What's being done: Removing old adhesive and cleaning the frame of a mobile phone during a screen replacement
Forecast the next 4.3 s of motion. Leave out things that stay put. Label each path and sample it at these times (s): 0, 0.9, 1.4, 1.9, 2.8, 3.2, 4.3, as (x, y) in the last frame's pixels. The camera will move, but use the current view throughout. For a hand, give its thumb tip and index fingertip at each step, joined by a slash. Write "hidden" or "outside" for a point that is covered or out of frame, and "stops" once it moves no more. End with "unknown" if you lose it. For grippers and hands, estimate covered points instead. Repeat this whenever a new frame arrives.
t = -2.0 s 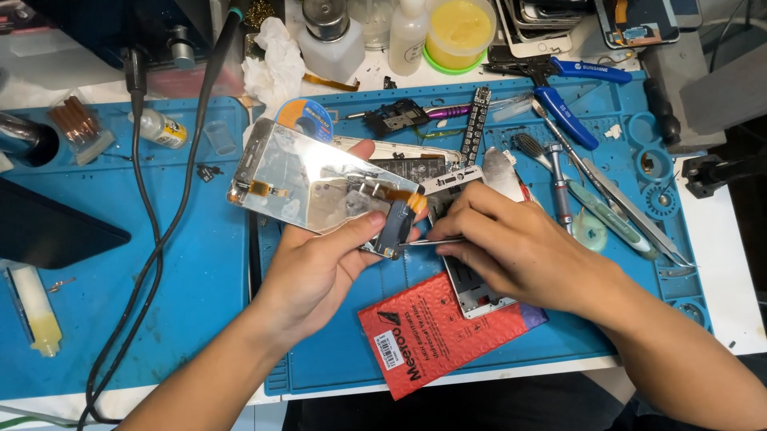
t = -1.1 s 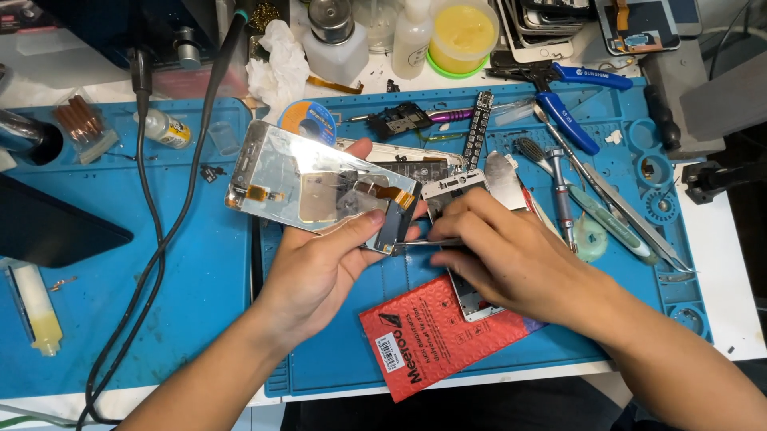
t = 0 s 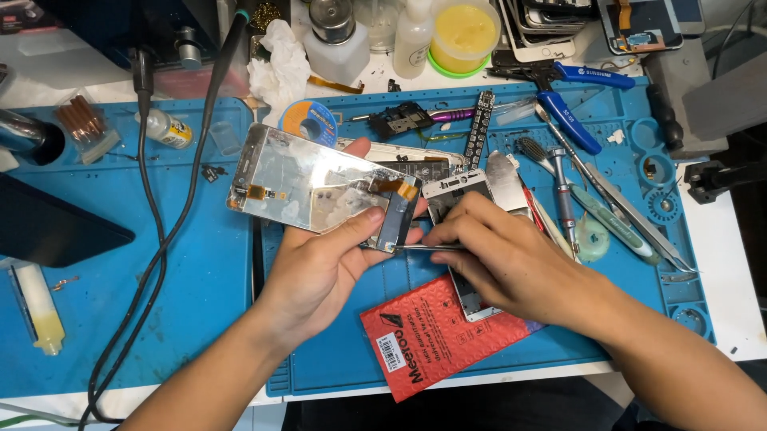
phone display panel with orange flex cable: (324, 189) (323, 189) (329, 189) (333, 195) (407, 282) (393, 264) (402, 240)
thin metal scraping tool: (449, 247) (451, 249) (457, 246) (466, 234) (475, 245) hidden hidden
left hand: (377, 212)/(365, 144) (379, 212)/(366, 144) (383, 215)/(393, 176) (383, 217)/(387, 171) (414, 278)/(425, 298) (399, 259)/(408, 278) (422, 250)/(447, 241)
right hand: (438, 259)/(427, 241) (443, 254)/(436, 250) (451, 250)/(444, 247) (462, 241)/(454, 240) (485, 238)/(476, 237) (589, 116)/(569, 111) (460, 218)/(450, 217)

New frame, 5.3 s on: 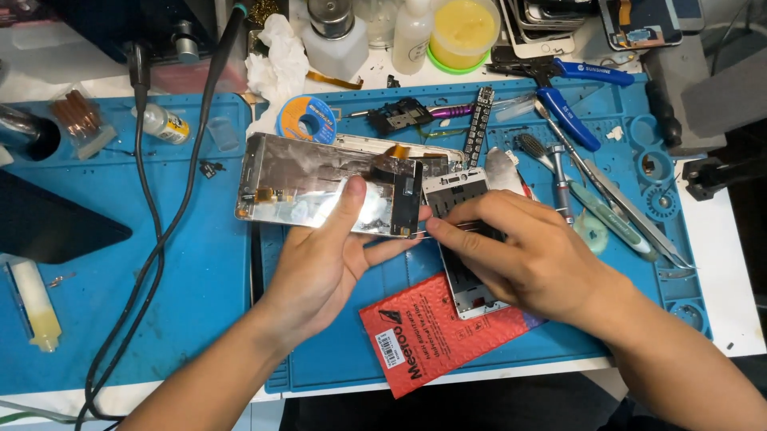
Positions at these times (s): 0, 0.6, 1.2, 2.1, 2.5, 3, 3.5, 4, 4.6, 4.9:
phone display panel with orange flex cable: (330, 187) (332, 189) (335, 190) (339, 194) (335, 193) (335, 195) (337, 199) (343, 199) (344, 198) (350, 201)
thin metal scraping tool: (461, 229) (465, 231) (474, 227) (468, 242) (462, 234) (472, 239) (470, 244) (474, 242) (464, 248) (455, 247)
left hand: (359, 180)/(405, 179) (365, 187)/(409, 186) (370, 192)/(408, 195) (376, 198)/(409, 196) (372, 196)/(395, 175) (376, 204)/(391, 194) (381, 206)/(393, 196) (383, 209)/(402, 201) (383, 205)/(397, 185) (384, 207)/(400, 193)
right hand: (455, 241)/(428, 221) (454, 244)/(427, 226) (462, 244)/(433, 232) (462, 245)/(426, 239) (463, 241)/(429, 229) (449, 257)/(423, 235) (442, 263)/(420, 245) (443, 264)/(417, 249) (464, 261)/(432, 259) (457, 252)/(418, 259)

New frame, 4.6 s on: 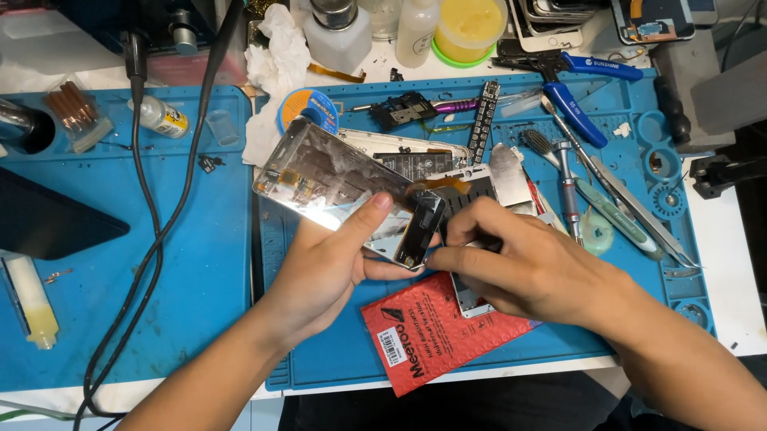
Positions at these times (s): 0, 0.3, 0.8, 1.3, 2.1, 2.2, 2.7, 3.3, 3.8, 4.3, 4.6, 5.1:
thin metal scraping tool: (470, 247) (462, 245) (464, 252) (457, 255) (454, 254) (453, 258) (450, 258) (455, 252) (486, 227) (497, 222) (500, 220) (502, 215)
left hand: (388, 201)/(402, 181) (388, 204)/(405, 190) (387, 201)/(409, 192) (382, 197)/(391, 165) (374, 193)/(394, 168) (375, 193)/(395, 173) (377, 194)/(402, 179) (372, 190)/(402, 178) (374, 188)/(397, 173) (378, 189)/(405, 184) (378, 190)/(402, 180) (380, 190)/(407, 195)
right hand: (469, 259)/(437, 258) (465, 251)/(423, 257) (473, 263)/(441, 258) (477, 239)/(431, 248) (460, 267)/(438, 254) (456, 272)/(439, 257) (458, 248)/(443, 249) (456, 258)/(433, 249) (486, 227)/(467, 217) (483, 223)/(469, 213) (481, 228)/(474, 204) (488, 215)/(480, 218)

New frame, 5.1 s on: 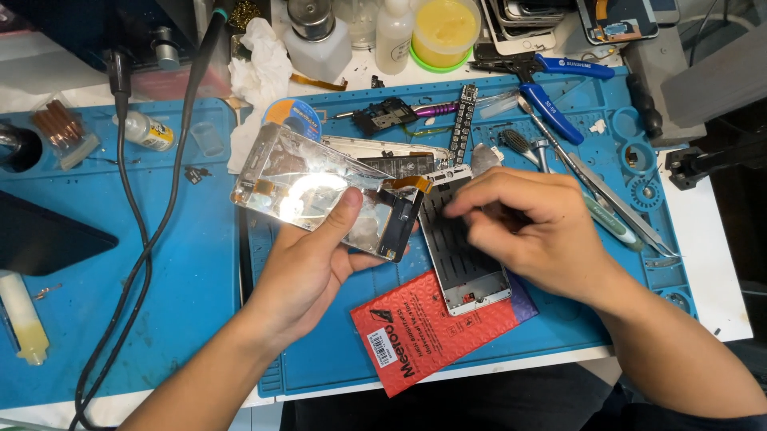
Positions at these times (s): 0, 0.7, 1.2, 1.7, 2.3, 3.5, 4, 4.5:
phone display panel with orange flex cable: (327, 192) (340, 200) (349, 209) (354, 222) (367, 229) (395, 282) (394, 298) (380, 281)
thin metal scraping tool: (477, 212) (503, 181) (463, 224) (455, 249) (463, 261) (485, 213) (498, 237) (503, 217)
left hand: (358, 193)/(388, 197) (371, 214)/(401, 222) (386, 237)/(403, 223) (397, 253)/(405, 240) (409, 262)/(418, 241) (386, 267)/(411, 197) (406, 268)/(416, 219) (388, 261)/(373, 237)
right hand: (464, 213)/(456, 215) (475, 171)/(495, 180) (450, 229)/(452, 211) (459, 247)/(466, 241) (469, 271)/(472, 259) (457, 227)/(457, 206) (483, 265)/(464, 206) (497, 220)/(457, 201)

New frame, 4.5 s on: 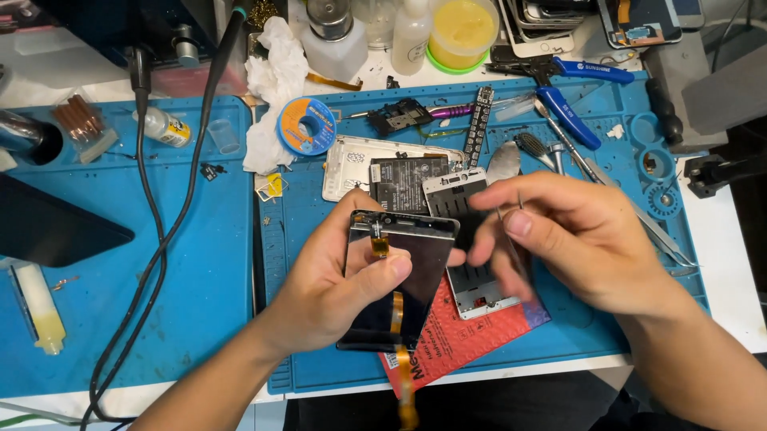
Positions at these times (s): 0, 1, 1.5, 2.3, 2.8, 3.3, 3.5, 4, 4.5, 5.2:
phone display panel with orange flex cable: (395, 283) (393, 282) (394, 287) (390, 290) stops
thin metal scraping tool: (521, 221) (475, 227) (476, 228) (506, 223) (455, 239) (470, 234) (470, 235) (471, 238) (487, 235) (473, 235)
left hand: (405, 262)/(389, 238) (411, 265)/(440, 209) (415, 267)/(442, 211) (418, 266)/(448, 214) (417, 264)/(442, 216) (418, 262)/(449, 244) (418, 262)/(449, 284) (418, 268)/(450, 279) (420, 267)/(449, 225) (417, 264)/(448, 247)
right hand: (515, 225)/(475, 205) (473, 230)/(455, 210) (474, 227)/(456, 210) (510, 230)/(505, 210) (472, 245)/(450, 208) (472, 241)/(446, 212) (468, 235)/(445, 212) (470, 241)/(443, 221) (493, 240)/(475, 221) (466, 243)/(446, 216)

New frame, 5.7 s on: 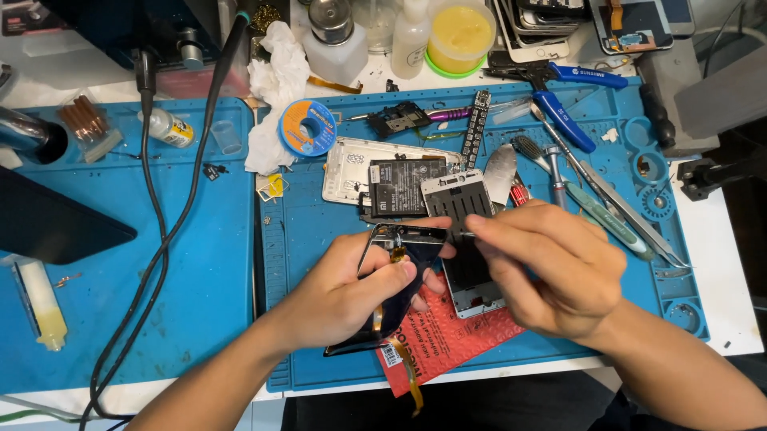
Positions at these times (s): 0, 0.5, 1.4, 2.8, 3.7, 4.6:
phone display panel with orange flex cable: (385, 289) (387, 298) (384, 322) (388, 349) (375, 355) (381, 337)
thin metal scraping tool: (485, 236) (485, 226) (478, 254) (456, 267) (447, 271) (464, 278)
left hand: (419, 264)/(449, 225) (426, 276)/(435, 258) (430, 299)/(428, 280) (415, 322)/(430, 315) (414, 299)/(445, 243) (426, 310)/(443, 306)
right hand: (495, 244)/(477, 222) (480, 232)/(454, 205) (448, 275)/(455, 244) (440, 274)/(445, 274) (440, 277)/(432, 254) (450, 267)/(451, 255)

